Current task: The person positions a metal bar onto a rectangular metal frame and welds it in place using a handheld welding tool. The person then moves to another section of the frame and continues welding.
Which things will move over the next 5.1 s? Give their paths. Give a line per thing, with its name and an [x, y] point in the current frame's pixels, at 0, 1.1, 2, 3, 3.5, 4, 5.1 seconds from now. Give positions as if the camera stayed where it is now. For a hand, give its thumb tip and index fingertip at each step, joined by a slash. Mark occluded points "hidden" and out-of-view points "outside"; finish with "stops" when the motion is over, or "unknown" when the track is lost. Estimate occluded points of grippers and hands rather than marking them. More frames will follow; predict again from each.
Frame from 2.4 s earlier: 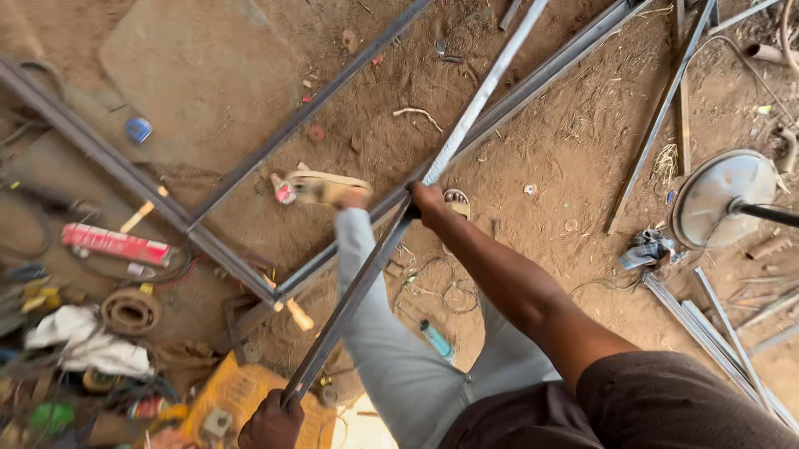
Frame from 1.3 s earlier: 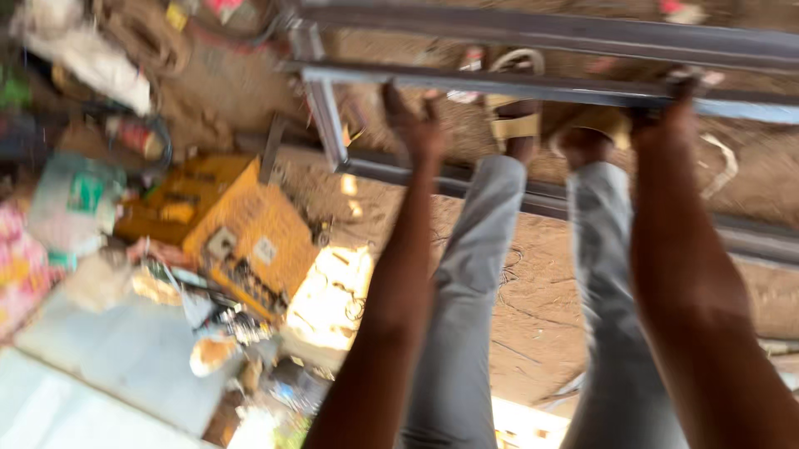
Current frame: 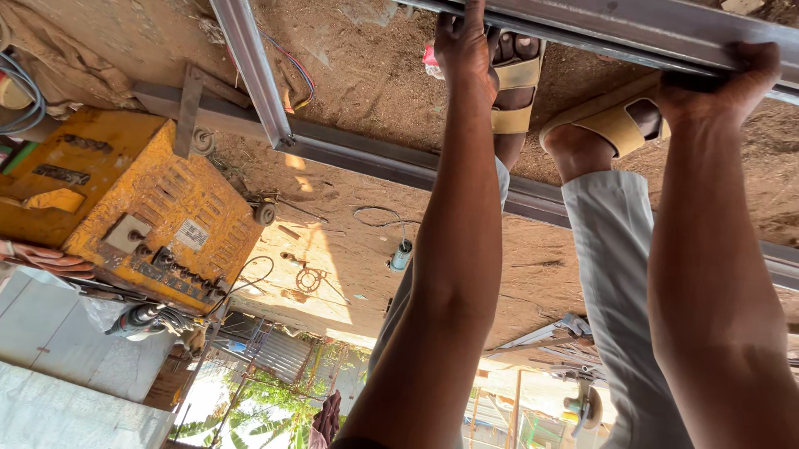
long steel angle bar: [618, 50] [640, 67] [730, 74] outside outside outside outside
left hand: outside [468, 4]/[437, 17] outside [591, 13]/outside [576, 12]/outside [590, 29]/outside outside
right hand: [764, 24]/[741, 2] [786, 81]/[737, 67] outside outside outside outside [665, 45]/outside

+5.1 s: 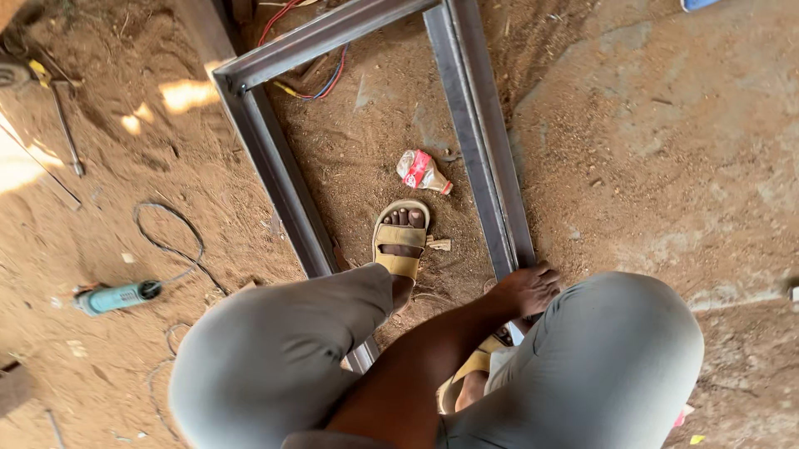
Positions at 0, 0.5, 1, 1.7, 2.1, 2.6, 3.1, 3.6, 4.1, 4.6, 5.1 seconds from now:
long steel angle bar: [487, 206] [491, 179] [488, 158] [490, 139] stops
left hand: [531, 293]/[550, 281] [523, 160]/[476, 155] [513, 152]/[480, 166] [518, 165]/[489, 168] [529, 172]/[496, 174] [525, 163]/[492, 175] [521, 160]/[491, 172] [521, 155]/[490, 172] stops
right hand: [509, 304]/[542, 265] [520, 291]/[543, 260] [538, 252]/[555, 230] [457, 46]/[494, 42] [458, 28]/[496, 39] [457, 25]/[489, 33] [454, 28]/[485, 30] [450, 37]/[468, 25] [445, 37]/[466, 20] outside outside

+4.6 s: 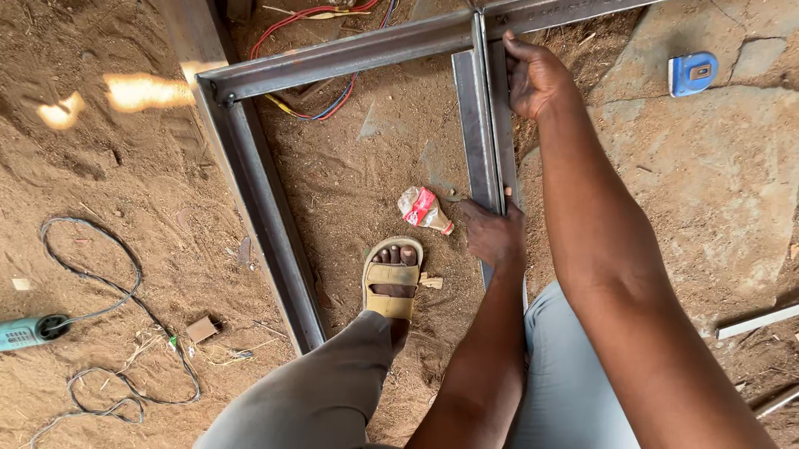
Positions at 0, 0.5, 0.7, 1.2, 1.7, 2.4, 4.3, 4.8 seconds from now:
long steel angle bar: [481, 172] [480, 177] [479, 176] [480, 175] [481, 178] [482, 176] [479, 196] [481, 206]
left hand: [507, 196]/[477, 206] [508, 195]/[476, 208] [506, 192]/[474, 207] [506, 193]/[474, 207] [507, 196]/[471, 208] [508, 195]/[470, 206] [505, 196]/[471, 215] [507, 210]/[467, 224]
right hand: [494, 23]/[497, 40] [508, 7]/[512, 43] [507, 10]/[515, 44] [502, 6]/[513, 44] [474, 49]/[473, 64] [474, 52]/[472, 58] outside unknown

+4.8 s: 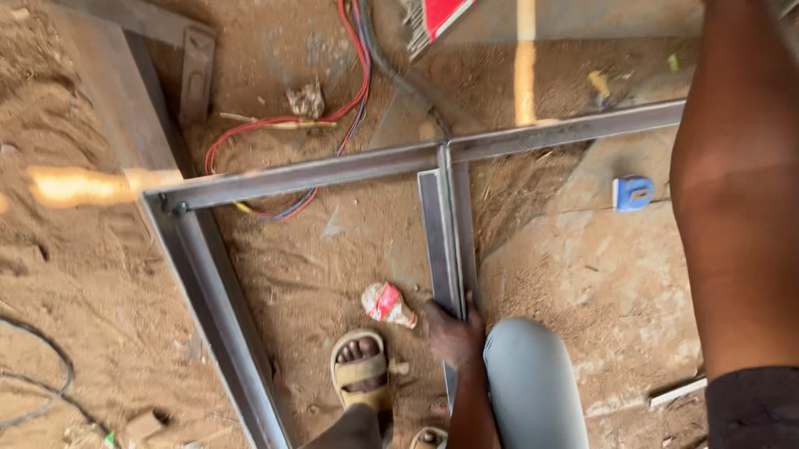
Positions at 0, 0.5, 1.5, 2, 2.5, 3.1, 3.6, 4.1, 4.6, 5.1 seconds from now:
long steel angle bar: [443, 284] [446, 286] [446, 283] [442, 269] [446, 269] [442, 288] [439, 267] [444, 275] [440, 289] [437, 276]
welding electrode holder with cable: hidden outside outside [556, 11] [567, 140] [578, 271] [564, 327] stops
left hand: [468, 290]/[429, 301] [469, 291]/[435, 304] [469, 291]/[437, 305] [465, 282]/[435, 295] [466, 269]/[429, 280] [470, 247]/[423, 248] [456, 237]/[413, 241] [460, 239]/[415, 240] [449, 205]/[415, 198] [444, 201]/[415, 191]

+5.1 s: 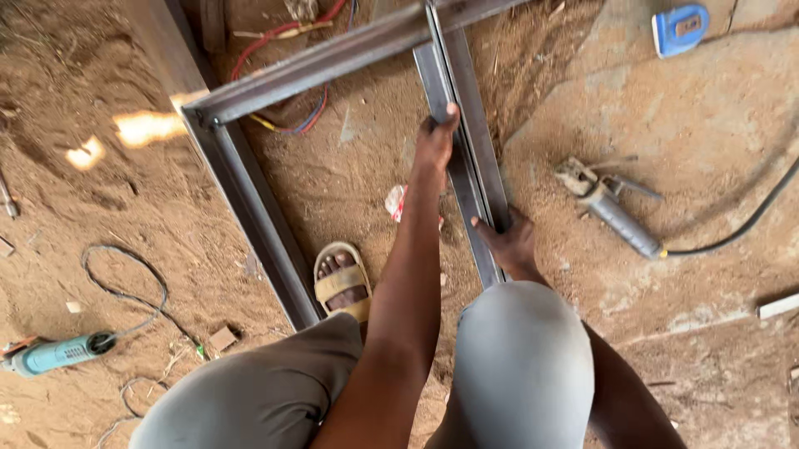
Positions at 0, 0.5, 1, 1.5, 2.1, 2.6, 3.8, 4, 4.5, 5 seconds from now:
long steel angle bar: [467, 187] [477, 229] [464, 203] [470, 212] [468, 208] [470, 210] [460, 204] [460, 205] [466, 209] [468, 208]
left hand: [462, 102]/[440, 110] [470, 139]/[463, 152] [465, 147]/[454, 151] [462, 139]/[460, 144] [469, 139]/[465, 145] [468, 136]/[462, 146] [457, 129]/[445, 132] [455, 126]/[449, 128] [463, 140]/[453, 147] [465, 137]/[455, 144]
right hand: [469, 214]/[485, 216] [476, 240]/[489, 236] [472, 235]/[485, 219] [459, 195]/[488, 177] [464, 167]/[480, 162] [464, 169]/[480, 162] [451, 153]/[472, 150] [452, 156]/[472, 155] [456, 177]/[468, 163] [459, 175]/[469, 165]

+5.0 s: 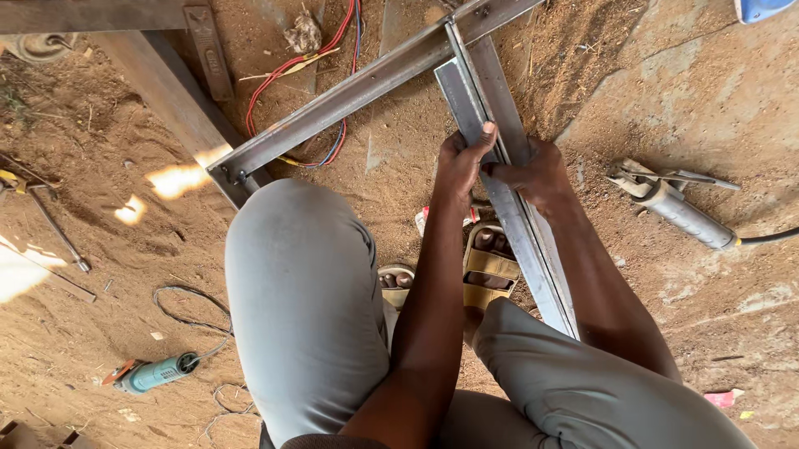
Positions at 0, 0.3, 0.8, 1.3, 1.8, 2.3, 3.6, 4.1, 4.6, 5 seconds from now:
welding electrode holder with cable: [672, 206] [672, 206] [672, 206] [672, 206] [672, 206] [672, 206] [663, 190] [556, 142] [538, 112] [542, 119]
left hand: [497, 133]/[485, 134] [477, 93]/[449, 91] [488, 45]/[427, 58] [483, 55]/[444, 51] [481, 68]/[428, 66] [505, 133]/[483, 133] [508, 130]/[493, 132] [513, 124]/[497, 128] [506, 136]/[495, 130] [507, 133]/[493, 131]
right hand: [495, 174]/[504, 159] [489, 168]/[502, 145] [488, 165]/[501, 141] [486, 166]/[499, 142] [488, 170]/[498, 142] [495, 172]/[500, 147] [648, 207]/[679, 190] [530, 194]/[552, 140] [515, 155]/[543, 119] [515, 165]/[541, 137]

